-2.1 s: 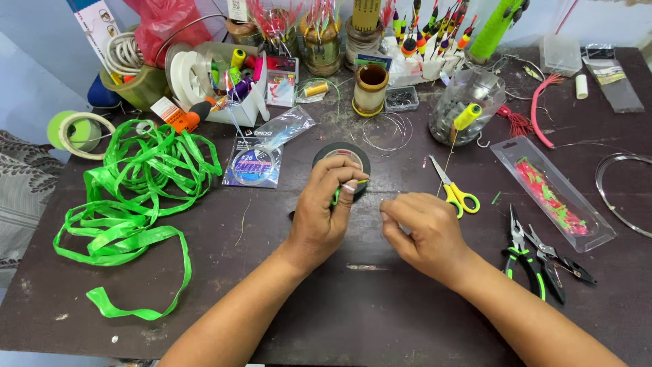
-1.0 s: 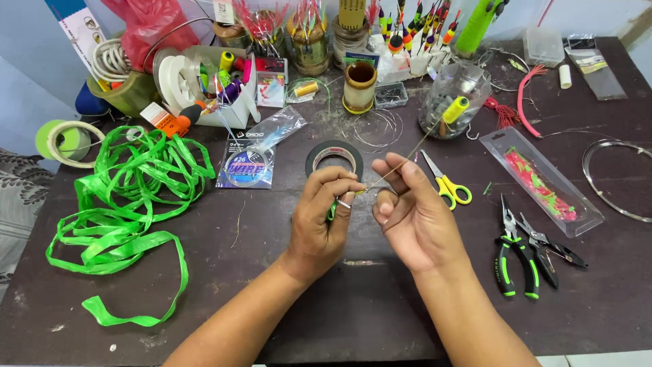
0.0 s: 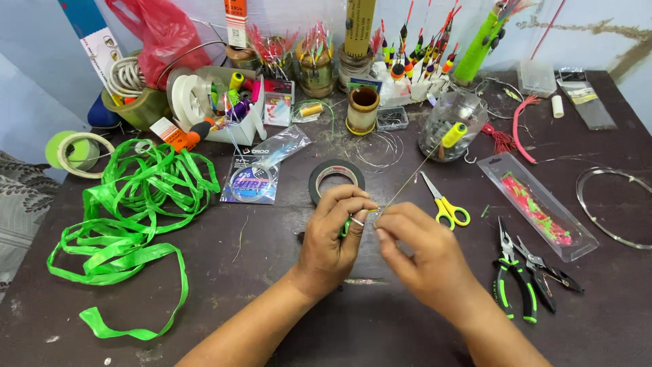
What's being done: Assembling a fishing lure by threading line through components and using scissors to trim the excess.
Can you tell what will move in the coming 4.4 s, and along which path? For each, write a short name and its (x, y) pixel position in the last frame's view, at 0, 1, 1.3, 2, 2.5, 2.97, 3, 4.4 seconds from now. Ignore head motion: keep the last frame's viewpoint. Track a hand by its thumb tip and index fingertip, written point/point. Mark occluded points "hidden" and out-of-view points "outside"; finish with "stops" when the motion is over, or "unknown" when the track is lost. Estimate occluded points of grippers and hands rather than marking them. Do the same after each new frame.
thin yellow thread: (404, 187) (409, 173) stops
right hand: (380, 233)/(375, 233) (388, 209)/(374, 219) (386, 198)/(379, 210) (375, 195)/(376, 201) (377, 192)/(374, 198) (386, 197)/(385, 216) (384, 199)/(385, 218) (392, 216)/(391, 184)

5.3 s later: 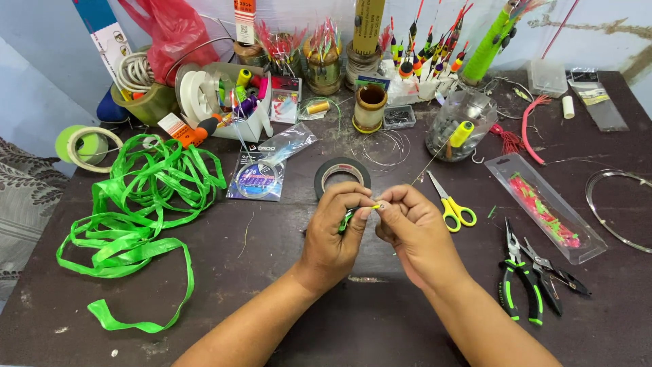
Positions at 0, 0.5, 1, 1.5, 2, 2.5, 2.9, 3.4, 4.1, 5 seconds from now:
thin yellow thread: (419, 177) (419, 185) (420, 178) (424, 175) (414, 179) (402, 182) (437, 171) (417, 182) (403, 184) (417, 168)
left hand: (366, 207)/(371, 203) (365, 209)/(372, 205) (365, 208)/(372, 205) (361, 209)/(368, 204) (359, 211)/(364, 203) (360, 209)/(365, 204) (362, 210)/(367, 205) (329, 241)/(353, 189) (339, 234)/(356, 192) (366, 212)/(371, 198)
right hand: (377, 204)/(377, 200) (380, 221)/(381, 215) (376, 207)/(374, 199) (397, 212)/(392, 189) (411, 222)/(399, 219) (409, 187)/(387, 175) (436, 187)/(418, 191) (398, 216)/(385, 214) (372, 231)/(374, 233) (387, 187)/(385, 204)

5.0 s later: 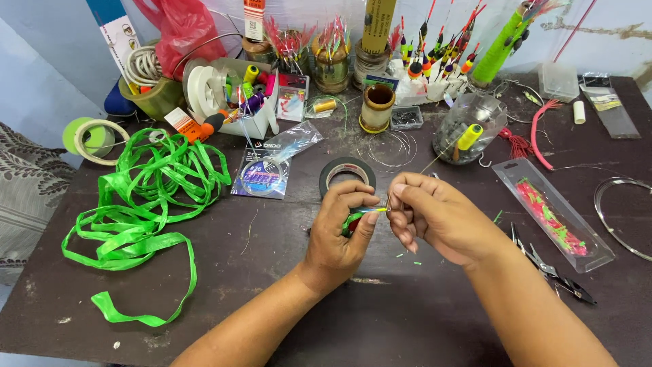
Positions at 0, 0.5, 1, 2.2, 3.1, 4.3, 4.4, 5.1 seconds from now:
thin yellow thread: (425, 170) (423, 172) (427, 176) (413, 181) (423, 182) stops
left hand: (372, 213)/(377, 200) (375, 212)/(388, 200) (374, 212)/(387, 202) (376, 213)/(389, 204) (377, 213)/(387, 195) (377, 215)/(382, 210) (377, 214)/(381, 208) (374, 235)/(356, 190)
right hand: (394, 189)/(392, 206) (394, 192)/(385, 196) (399, 187)/(402, 212) (517, 209)/(517, 200) (387, 218)/(389, 212) (387, 216)/(387, 211) (387, 212)/(385, 208) (390, 217)/(389, 212)

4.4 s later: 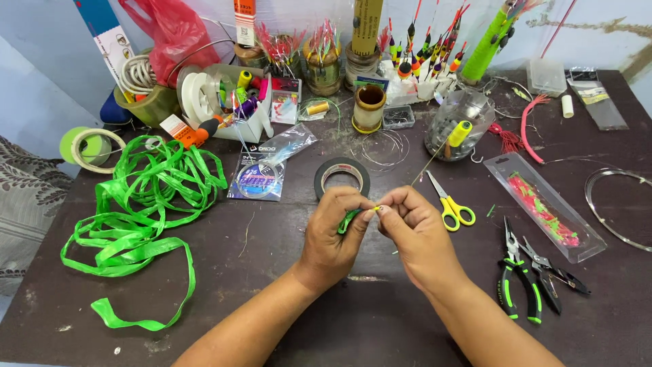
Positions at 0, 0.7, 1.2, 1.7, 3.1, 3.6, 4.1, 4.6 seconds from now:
green and yellow fishing lure: (354, 214) (351, 213) (349, 216) (345, 217) (346, 162) (341, 169) (335, 168) (335, 168)
metal spring clamp with red tips: hidden (348, 230) (343, 230) (336, 225) (331, 184) (319, 199) (310, 199) (310, 199)
thin yellow thread: (420, 175) (420, 177) (422, 181) (431, 183) (412, 169) stops
left hand: (369, 211)/(373, 204) (367, 231)/(348, 188) (368, 229)/(353, 202) (361, 225)/(346, 199) (354, 179)/(339, 161) (353, 187)/(333, 168) (297, 136)/(298, 121) (310, 91)/(310, 90)
right hand: (380, 209)/(378, 205) (382, 214)/(382, 209) (387, 216)/(386, 208) (393, 211)/(390, 207) (342, 272)/(341, 259) (344, 275)/(341, 261) (356, 279)/(356, 271) (353, 280)/(359, 276)

